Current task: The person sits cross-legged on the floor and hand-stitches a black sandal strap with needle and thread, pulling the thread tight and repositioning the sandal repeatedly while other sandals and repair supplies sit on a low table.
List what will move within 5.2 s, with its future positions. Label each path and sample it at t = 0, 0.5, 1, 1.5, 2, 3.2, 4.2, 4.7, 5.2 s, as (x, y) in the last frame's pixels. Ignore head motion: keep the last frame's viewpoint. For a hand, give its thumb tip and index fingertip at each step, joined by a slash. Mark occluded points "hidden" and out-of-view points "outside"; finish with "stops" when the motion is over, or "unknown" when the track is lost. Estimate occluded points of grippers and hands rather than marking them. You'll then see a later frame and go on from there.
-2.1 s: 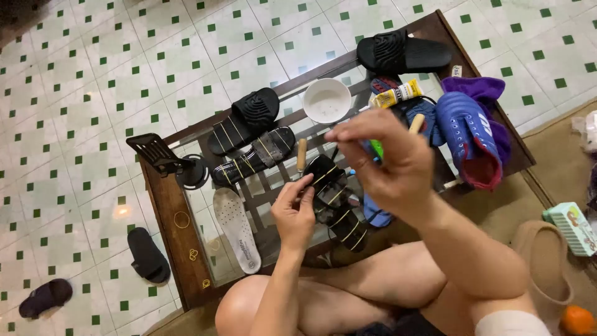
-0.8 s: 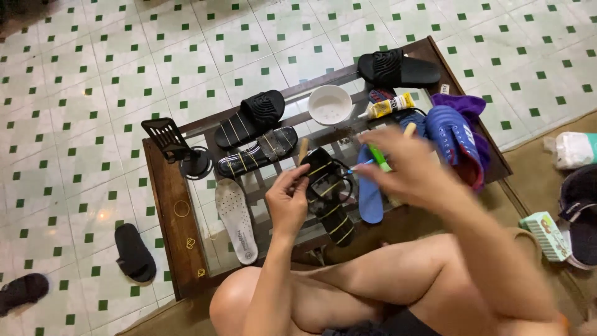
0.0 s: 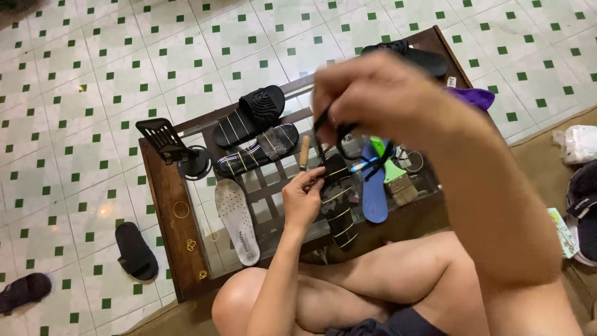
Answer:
black sandal wrapped in yellow rubber bands: (338, 203) (340, 195) (332, 185) (334, 191) (330, 181) (330, 177) (335, 178) (335, 184) (342, 190)
long black cord: (336, 133) (411, 183) (416, 234) (327, 181) (330, 183) (404, 218) (411, 218) (419, 213) (420, 215)
left hand: (320, 182)/(324, 170) (312, 176)/(313, 161) (302, 177)/(301, 162) (302, 183)/(316, 179) (308, 189)/(323, 186) (312, 187)/(327, 189) (320, 195)/(306, 192) (321, 193)/(303, 189) (328, 194)/(314, 197)
right hand: (339, 110)/(326, 124) (491, 255)/(472, 242) (435, 209)/(433, 205) (334, 183)/(329, 181) (337, 179)/(331, 179) (329, 189)/(327, 193) (334, 187)/(334, 180) (337, 179)/(334, 181) (342, 185)/(340, 186)

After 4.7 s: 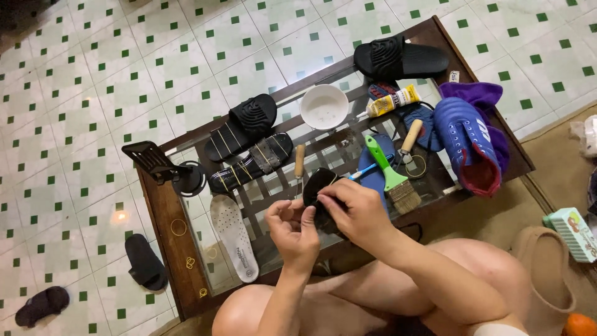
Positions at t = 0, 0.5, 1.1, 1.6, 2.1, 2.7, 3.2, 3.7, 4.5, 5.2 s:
black sandal wrapped in yellow rubber bands: (323, 198) (329, 205) (343, 218) (330, 209) (321, 211) (321, 211) (323, 213) (330, 217) (335, 217) (331, 221)
long black cord: (410, 229) (411, 231) (346, 161) (346, 191) (278, 174) (342, 201) (392, 169) (364, 218) (390, 209) (397, 165)
left hand: (310, 206)/(291, 203) (317, 209)/(302, 212) (316, 201)/(320, 197) (296, 196)/(301, 191) (296, 195)/(303, 192) (293, 196)/(298, 191) (302, 200)/(306, 188) (306, 197)/(310, 193) (312, 199)/(319, 194) (311, 200)/(314, 194)
right hand: (323, 196)/(319, 197) (328, 201)/(326, 202) (358, 142)/(360, 137) (341, 191)/(340, 165) (287, 175)/(278, 184) (332, 180)/(335, 175) (487, 183)/(462, 189) (333, 207)/(346, 145) (408, 152)/(406, 139) (334, 182)/(337, 184)

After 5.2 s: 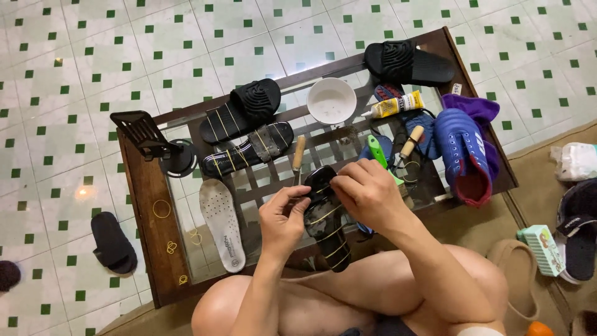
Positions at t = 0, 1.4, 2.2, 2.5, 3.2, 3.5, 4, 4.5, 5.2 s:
black sandal wrapped in yellow rubber bands: (325, 219) (332, 218) (335, 221) (334, 224) (334, 223) (333, 219) (326, 226) (326, 226) (225, 209)
long black cord: (396, 170) (398, 168) (400, 166) (402, 166) (397, 158) (405, 162) (396, 167) (395, 175) (445, 226)
left hand: (306, 197)/(309, 191) (311, 203)/(307, 183) (308, 205)/(307, 182) (303, 204)/(307, 181) (306, 208)/(310, 183) (315, 199)/(303, 184) (300, 191)/(301, 189) (313, 194)/(300, 194) (177, 200)/(163, 193)
right hand: (332, 180)/(335, 183) (345, 182)/(344, 185) (346, 179)/(346, 181) (343, 181)/(343, 183) (351, 174)/(349, 181) (338, 201)/(339, 200) (330, 211)/(329, 210) (325, 216)/(325, 214) (579, 218)/(581, 218)

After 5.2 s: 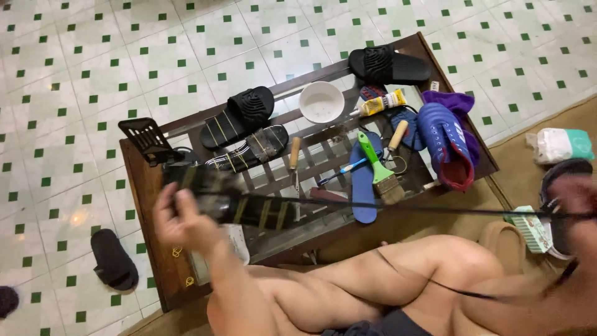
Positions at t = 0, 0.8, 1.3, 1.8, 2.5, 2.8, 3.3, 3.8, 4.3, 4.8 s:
black sandal wrapped in yellow rubber bands: (229, 199) (290, 231) (309, 265) (282, 267) (314, 267) (328, 271) (334, 268) (328, 227) (330, 212) (336, 212)
long black cord: (438, 209) (469, 190) (360, 206) (354, 202) (336, 208) (355, 195) (382, 193) (328, 210) (328, 202) (330, 202)
left hand: (183, 192)/(170, 185) (274, 207)/(279, 197) (326, 226)/(337, 197) (303, 232)/(318, 195) (328, 236)/(343, 208) (345, 245)/(362, 221) (350, 245)/(366, 221) (307, 200)/(296, 179) (314, 194)/(307, 170) (322, 198)/(311, 170)
right hand: (559, 191)/(561, 190) (495, 165)/(485, 157) (384, 220)/(353, 192) (369, 209)/(369, 198) (354, 187)/(343, 203) (358, 170)/(348, 180) (404, 145)/(395, 147) (342, 214)/(335, 209) (339, 203)/(335, 207) (342, 203)/(338, 207)

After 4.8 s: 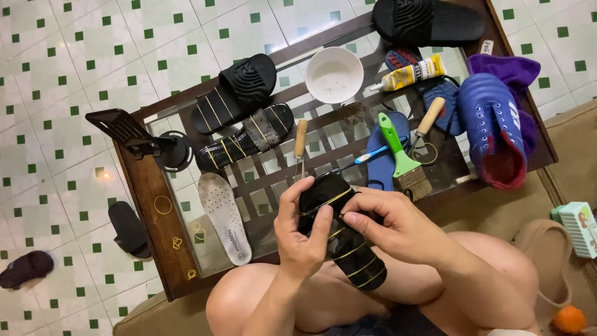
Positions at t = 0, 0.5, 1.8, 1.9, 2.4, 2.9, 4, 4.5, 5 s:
black sandal wrapped in yellow rubber bands: (343, 233) (347, 234) (336, 220) (336, 220) (338, 218) (339, 219) (347, 230) (338, 226) (336, 218)
long black cord: (338, 217) (338, 217) (387, 189) (386, 189) (390, 188) (392, 188) (405, 188) (396, 188) (394, 189)
left hand: (327, 213)/(314, 181) (323, 213)/(321, 192) (328, 219)/(326, 197) (328, 219)/(326, 197) (329, 218)/(328, 196) (325, 214)/(323, 195) (335, 215)/(334, 204) (317, 210)/(315, 205) (326, 213)/(325, 209)
right hand: (352, 220)/(347, 225) (353, 218)/(345, 219) (342, 219)/(337, 216) (341, 218)/(336, 215) (341, 215)/(336, 204) (342, 216)/(335, 201) (342, 203)/(340, 198) (349, 209)/(341, 198) (340, 214)/(341, 208)

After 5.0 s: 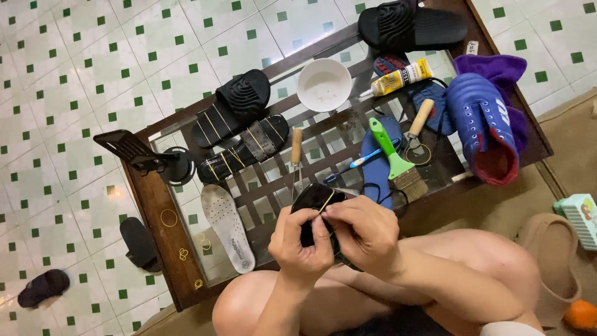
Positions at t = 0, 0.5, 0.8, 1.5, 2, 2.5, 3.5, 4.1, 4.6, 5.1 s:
black sandal wrapped in yellow rubber bands: (326, 222) (324, 219) (325, 218) (332, 222) (345, 221) (359, 229) (351, 252) (350, 241) (347, 248) (345, 242)
long black cord: (381, 191) (383, 191) (382, 189) (386, 189) (365, 219) (369, 211) (336, 213) (431, 265) (368, 200) (361, 150)
left hand: (318, 218)/(315, 214) (319, 219)/(316, 216) (320, 220)/(318, 215) (325, 221)/(323, 215) (346, 226)/(346, 222) (347, 221)/(347, 212) (334, 214)/(342, 205) (356, 209)/(357, 200) (337, 201)/(337, 191) (322, 201)/(332, 189)
right hand: (331, 218)/(330, 212) (332, 224)/(327, 213) (331, 218)/(328, 212) (339, 220)/(331, 211) (349, 222)/(352, 219) (377, 217)/(380, 218) (351, 216)/(350, 221) (475, 281)/(465, 271) (380, 164)/(390, 172) (339, 178)/(335, 178)

